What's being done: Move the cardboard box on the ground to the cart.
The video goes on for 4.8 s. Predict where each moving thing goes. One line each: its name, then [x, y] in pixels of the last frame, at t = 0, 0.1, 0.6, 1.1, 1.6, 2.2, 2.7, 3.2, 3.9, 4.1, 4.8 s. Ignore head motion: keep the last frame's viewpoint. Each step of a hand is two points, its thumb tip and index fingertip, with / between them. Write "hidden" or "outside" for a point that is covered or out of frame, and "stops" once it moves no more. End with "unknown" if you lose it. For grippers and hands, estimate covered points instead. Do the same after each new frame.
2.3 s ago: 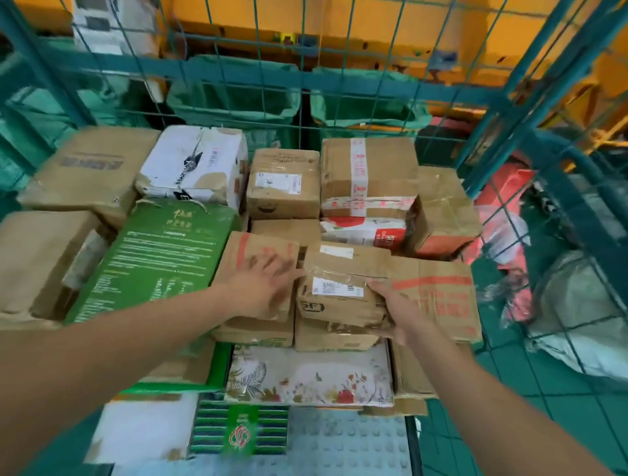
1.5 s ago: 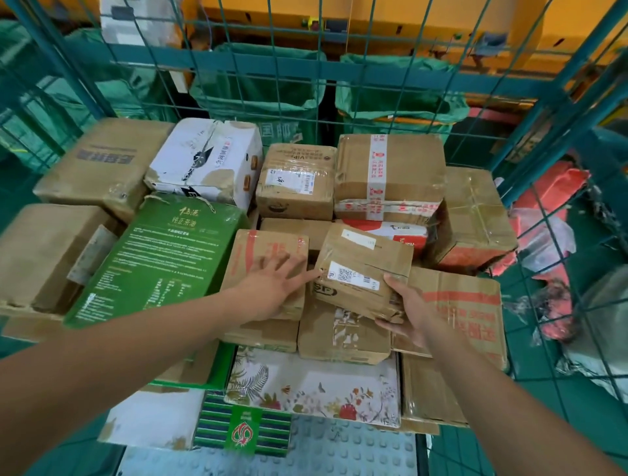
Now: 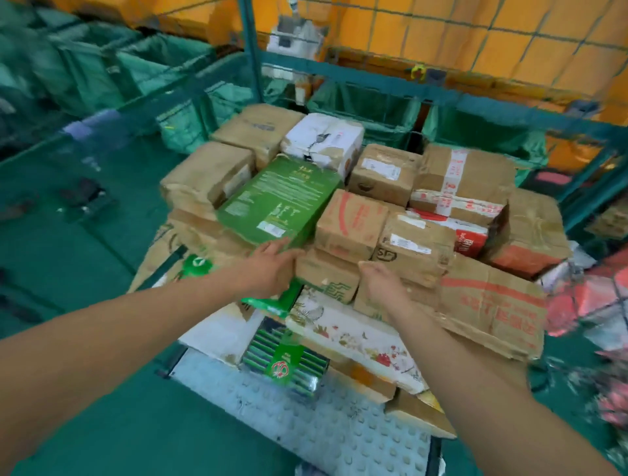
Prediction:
left hand: [284, 283]/[303, 248] [249, 305]/[265, 263] outside outside unknown
right hand: [363, 263]/[361, 266] [320, 279]/[317, 282] outside outside outside outside outside outside outside unknown

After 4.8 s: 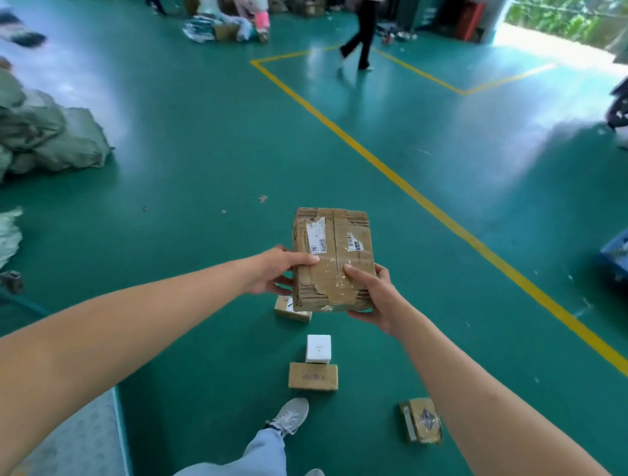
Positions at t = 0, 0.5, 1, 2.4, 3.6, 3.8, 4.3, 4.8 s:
taped brown box with two torn labels: [333, 259] [155, 281] outside outside outside outside outside outside
left hand: [320, 261]/[302, 262] [133, 291]/[98, 288] outside outside outside outside outside outside
right hand: [343, 269]/[362, 268] [151, 291]/[193, 272] outside outside outside outside outside outside

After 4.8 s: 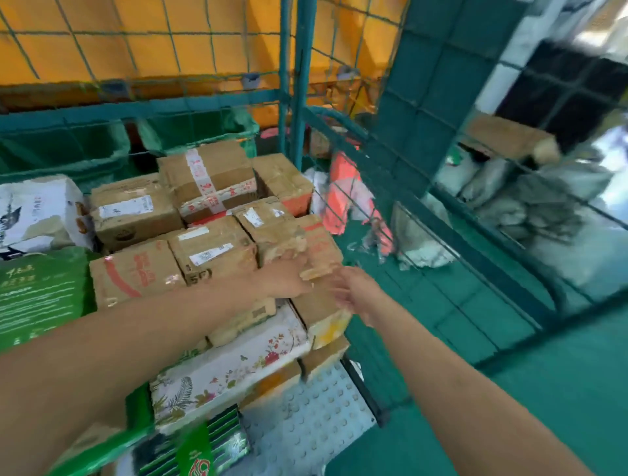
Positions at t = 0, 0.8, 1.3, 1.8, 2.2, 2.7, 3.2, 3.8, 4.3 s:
left hand: [313, 285]/[310, 250] outside outside outside outside outside outside outside outside
right hand: [333, 271]/[331, 274] outside unknown

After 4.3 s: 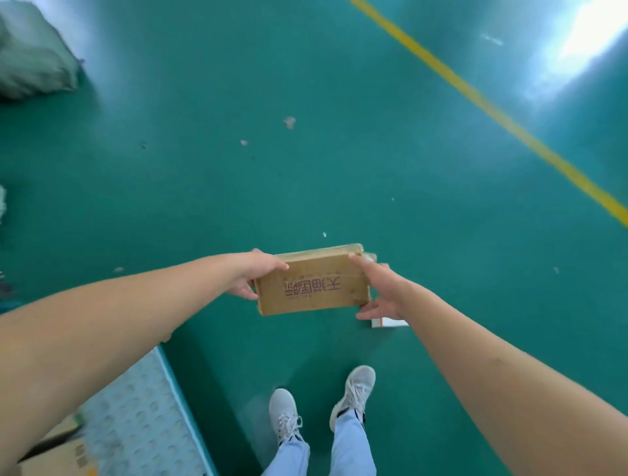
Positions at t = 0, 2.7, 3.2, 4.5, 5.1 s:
long brown box with purple print: [311, 281] outside outside outside outside
right hand: [347, 255]/[363, 268] outside outside outside [44, 299]/[91, 325]

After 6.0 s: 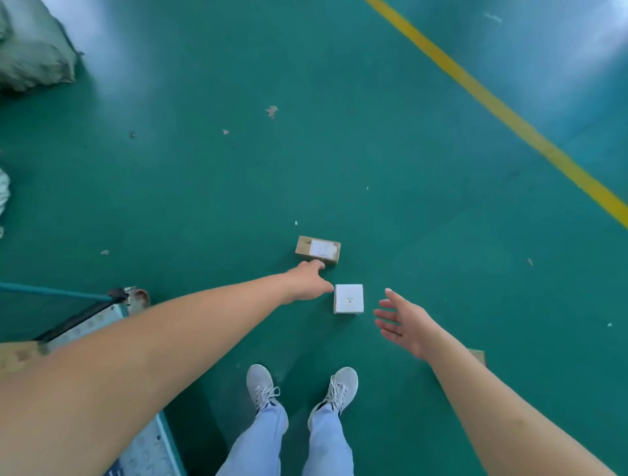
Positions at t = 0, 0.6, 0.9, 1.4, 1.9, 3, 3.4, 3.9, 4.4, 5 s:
white box with orange artwork: [348, 298] [348, 298] [350, 299] [336, 306] [253, 273] outside outside hidden hidden hidden
left hand: [330, 285]/[322, 263] [341, 311]/[331, 301] [344, 308]/[336, 301] [332, 298]/[323, 305] [226, 268]/[237, 291] outside unknown
right hand: [385, 293]/[378, 308] [365, 316]/[364, 322] [357, 308]/[368, 306] [336, 296]/[345, 303] [243, 264]/[261, 274] outside unknown

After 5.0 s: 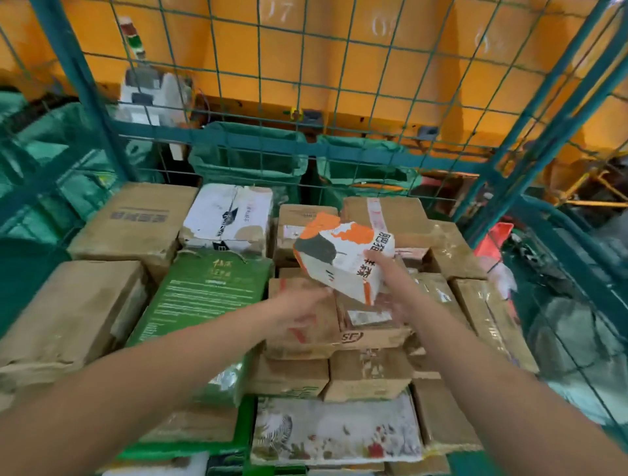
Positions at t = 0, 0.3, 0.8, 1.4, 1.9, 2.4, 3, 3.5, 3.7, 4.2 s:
white box with orange artwork: [343, 256] [321, 241] [303, 250] [303, 249] [303, 249] [308, 258] stops
left hand: [332, 288]/[323, 291] [286, 278]/[270, 272] [285, 271]/[271, 257] [286, 274]/[274, 256] [288, 276]/[274, 260] [290, 287]/[275, 259] [314, 331]/[310, 284] [320, 354]/[319, 305] [326, 345]/[320, 299] [389, 467]/[381, 443]
right hand: [364, 257]/[369, 260] [342, 224]/[348, 241] [332, 230]/[328, 248] [338, 235]/[328, 244] [337, 235]/[324, 251] [345, 261]/[341, 274] [330, 277]/[342, 255] [353, 312]/[356, 297] [357, 323]/[363, 311] outside

